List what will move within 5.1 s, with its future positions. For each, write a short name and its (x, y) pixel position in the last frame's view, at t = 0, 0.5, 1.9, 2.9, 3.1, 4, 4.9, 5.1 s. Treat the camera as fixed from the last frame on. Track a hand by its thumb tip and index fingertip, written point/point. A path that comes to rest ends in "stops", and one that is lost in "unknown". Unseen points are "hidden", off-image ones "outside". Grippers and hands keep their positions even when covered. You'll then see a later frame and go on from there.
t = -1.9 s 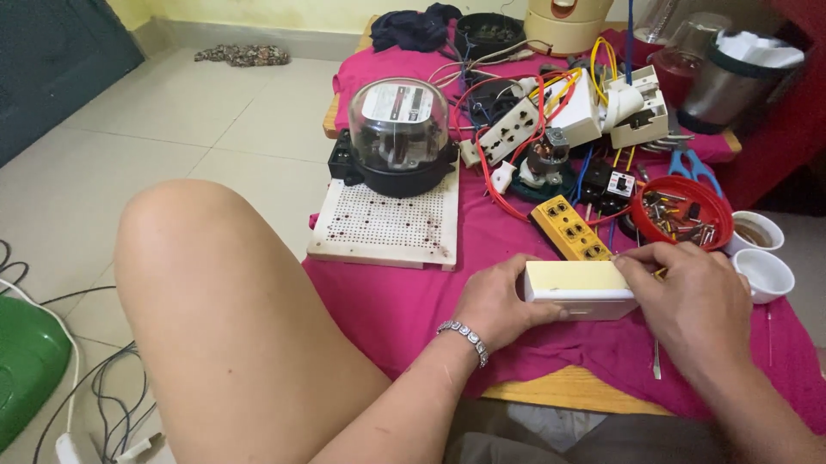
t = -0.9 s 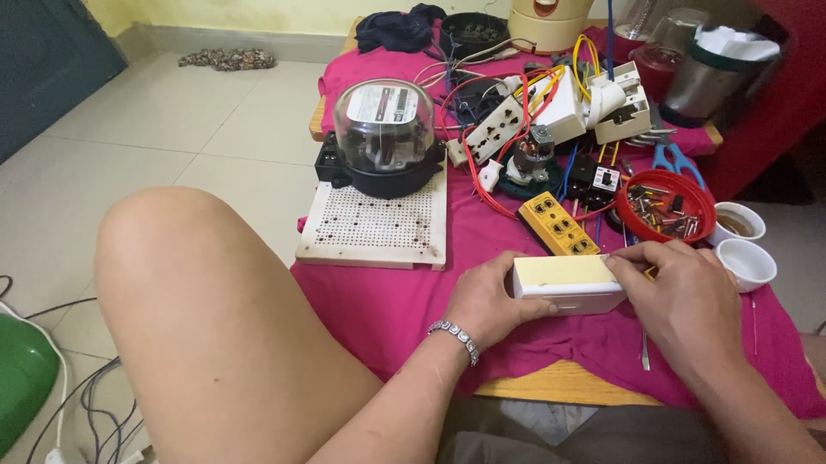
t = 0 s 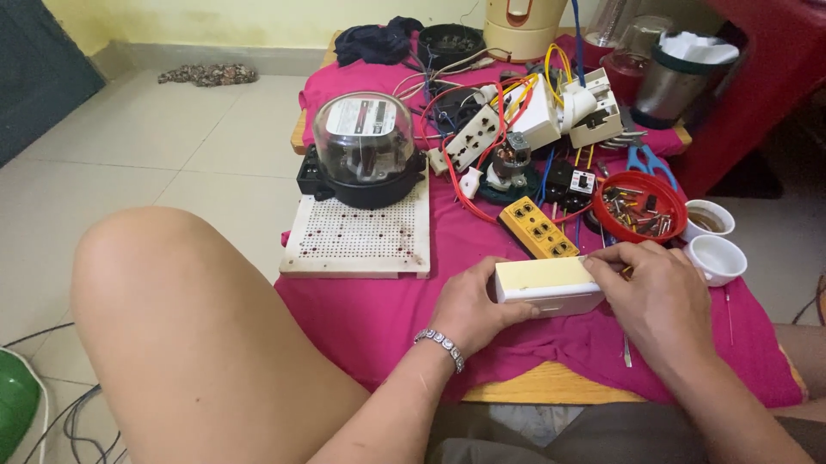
white plastic electrical box: (550, 286) (541, 285) (513, 286) (537, 289) (556, 287) (534, 283) stops
left hand: (533, 320)/(509, 273) (536, 318)/(508, 275) (527, 293)/(515, 254) (542, 315)/(515, 271) (542, 301)/(511, 271) (486, 236)/(490, 263) (478, 232)/(481, 248) (477, 230)/(480, 250)
right hand: (594, 264)/(602, 264) (570, 268)/(572, 262) (508, 274)/(507, 269) (541, 257)/(549, 254) (620, 245)/(627, 247) (559, 263)/(567, 257) (494, 288)/(496, 281) (495, 299)/(496, 293)

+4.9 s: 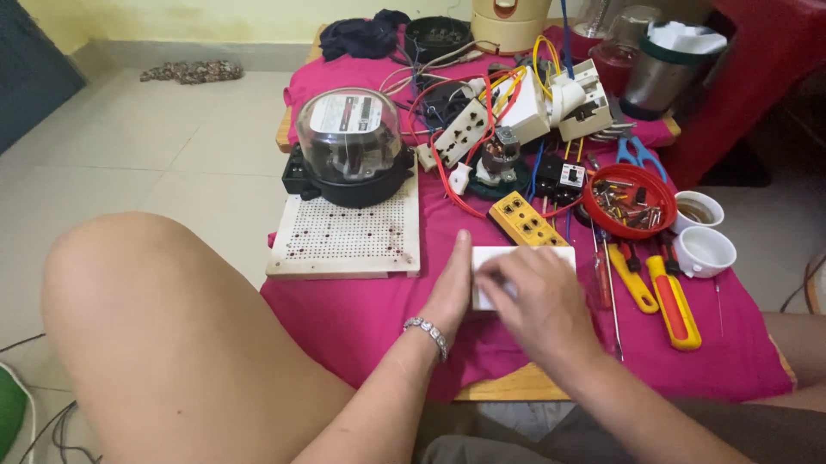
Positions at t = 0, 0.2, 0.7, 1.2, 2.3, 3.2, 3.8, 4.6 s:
white plastic electrical box: (521, 273) (519, 271) (519, 274) (524, 279) (498, 281) (519, 276) stops
left hand: (464, 226)/(469, 242) (463, 224)/(467, 244) (503, 235)/(490, 258) (507, 241)/(484, 265) (486, 230)/(478, 260) (469, 235)/(479, 262) (455, 232)/(485, 260) (469, 235)/(502, 269)
right hand: (482, 282)/(484, 275) (484, 293)/(484, 286) (569, 263)/(573, 256) (561, 262)/(566, 255) (495, 267)/(496, 260) (546, 304)/(556, 298) (591, 278)/(592, 280) (576, 235)/(579, 227)

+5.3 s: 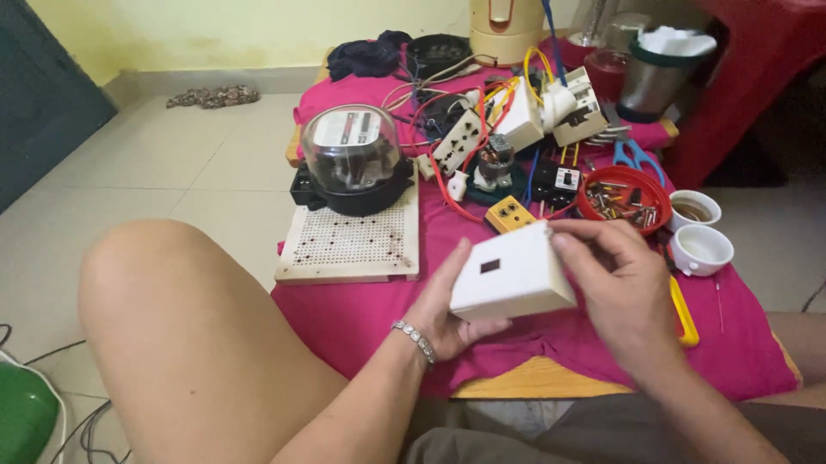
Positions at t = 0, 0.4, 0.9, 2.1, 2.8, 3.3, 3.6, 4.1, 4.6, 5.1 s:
white plastic electrical box: (511, 273) (516, 278) (520, 288) (513, 266) (509, 263) stops
left hand: (460, 238)/(495, 269) (466, 243)/(501, 272) (498, 255)/(475, 235) (545, 310)/(499, 231) (541, 306)/(498, 230) (536, 303)/(495, 228) (534, 301)/(495, 228) (531, 294)/(494, 226) (537, 295)/(499, 214) (538, 295)/(502, 215)
right hand: (559, 245)/(554, 228) (572, 245)/(563, 232) (572, 255)/(560, 241) (509, 241)/(516, 232) (506, 251)/(512, 247) (498, 234)/(505, 235) (506, 254)/(512, 255) (509, 270)/(513, 268) (505, 272)/(508, 262) (520, 274)/(522, 262)

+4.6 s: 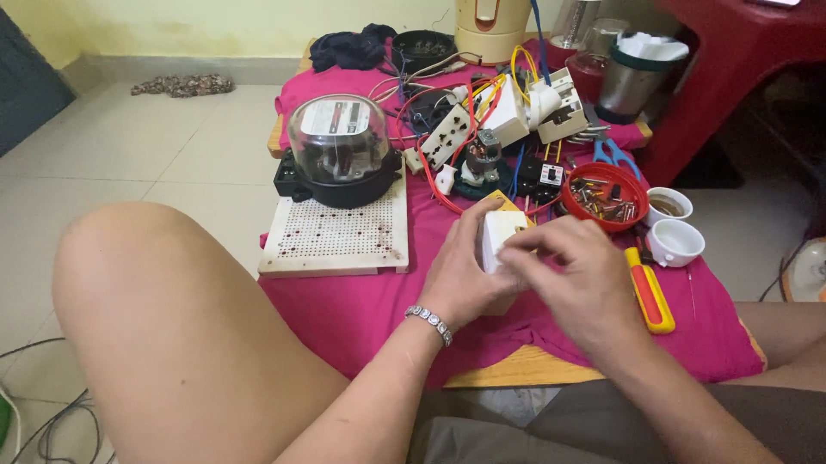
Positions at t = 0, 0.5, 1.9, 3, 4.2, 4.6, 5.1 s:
right hand: (505, 257)/(508, 247) (518, 260)/(520, 249) (515, 256)/(517, 248) (516, 252)/(514, 242) (505, 213)/(504, 203) (523, 210)/(531, 205) (550, 211)/(541, 212)

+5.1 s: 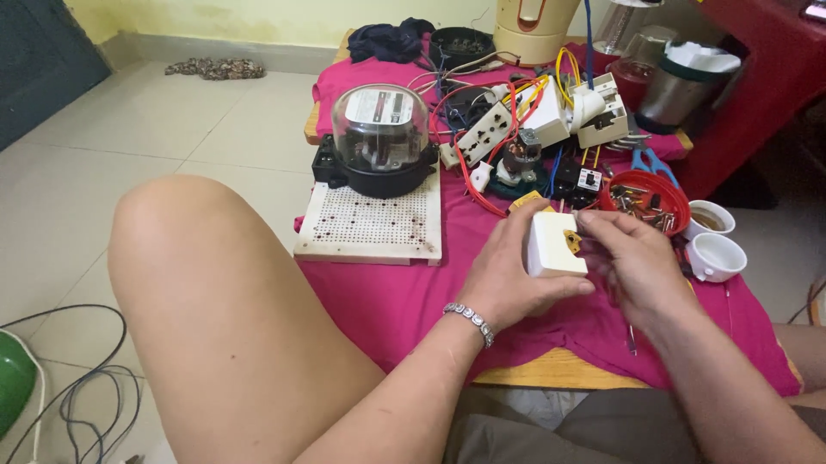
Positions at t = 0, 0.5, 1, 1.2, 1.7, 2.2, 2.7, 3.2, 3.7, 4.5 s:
white plastic electrical box: (556, 250) (557, 258) (553, 257) (551, 264) (537, 272) (536, 273) (533, 274) stops
left hand: (584, 292)/(542, 203) (596, 297)/(557, 204) (585, 270)/(529, 191) (581, 293)/(536, 208) (544, 301)/(505, 230) (546, 300)/(507, 234) (541, 310)/(506, 242) (538, 311)/(501, 245) (537, 312)/(500, 247) (529, 313)/(499, 253)
right hand: (591, 218)/(580, 218) (568, 213)/(568, 207) (576, 212)/(574, 207) (564, 232)/(563, 224) (541, 273)/(539, 259) (544, 268)/(542, 257) (536, 269)/(534, 258) (535, 273)/(530, 264) (533, 272)/(527, 264) (524, 280)/(520, 271)

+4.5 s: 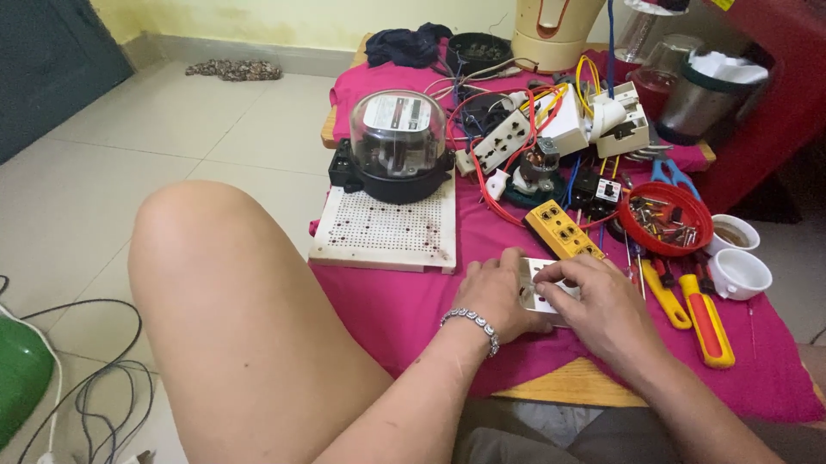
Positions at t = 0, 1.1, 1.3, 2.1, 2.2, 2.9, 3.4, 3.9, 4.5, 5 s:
left hand: (548, 326)/(517, 264) (551, 327)/(520, 263) (550, 326)/(520, 263) (549, 326)/(520, 264) (551, 328)/(520, 265) (552, 334)/(524, 268) (554, 334)/(524, 270) (563, 332)/(530, 267) stops
right hand: (543, 292)/(538, 282) (542, 296)/(542, 291) (543, 297)/(541, 292) (542, 263)/(541, 267) (541, 267)/(541, 270) (545, 284)/(547, 280) (548, 281)/(551, 278) (544, 272)/(544, 269) (557, 271)/(553, 262) (552, 277)/(544, 269)

